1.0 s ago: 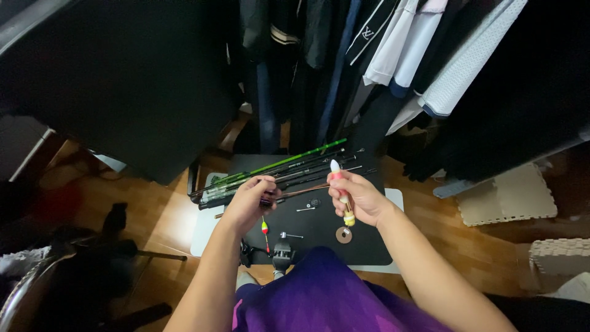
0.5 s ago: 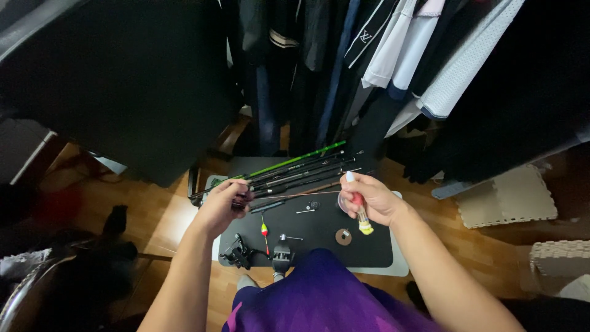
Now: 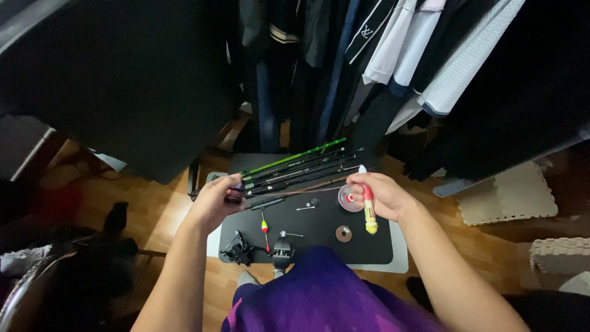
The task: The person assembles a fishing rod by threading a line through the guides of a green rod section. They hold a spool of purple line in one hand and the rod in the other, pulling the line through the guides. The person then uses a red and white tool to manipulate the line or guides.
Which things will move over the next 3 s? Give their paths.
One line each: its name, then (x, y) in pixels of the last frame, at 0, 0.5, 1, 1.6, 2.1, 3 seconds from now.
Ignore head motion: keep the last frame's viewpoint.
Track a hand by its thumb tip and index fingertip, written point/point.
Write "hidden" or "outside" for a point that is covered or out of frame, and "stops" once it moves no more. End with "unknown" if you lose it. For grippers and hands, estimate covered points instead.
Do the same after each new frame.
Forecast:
dark purple line spool: (234, 195) (238, 195) (248, 193) (253, 189) (257, 191) (300, 134)
red and white tool with yellow end: (368, 199) (377, 189) (375, 191) (373, 191) (371, 186) (305, 229)
left hand: (236, 176)/(243, 181) (235, 180)/(243, 185) (248, 177)/(251, 182) (247, 174)/(257, 182) (272, 187)/(266, 187) (295, 117)/(299, 139)
right hand: (353, 177)/(351, 183) (363, 167)/(359, 171) (358, 169)/(360, 175) (356, 170)/(362, 179) (355, 169)/(357, 173) (286, 237)/(282, 233)

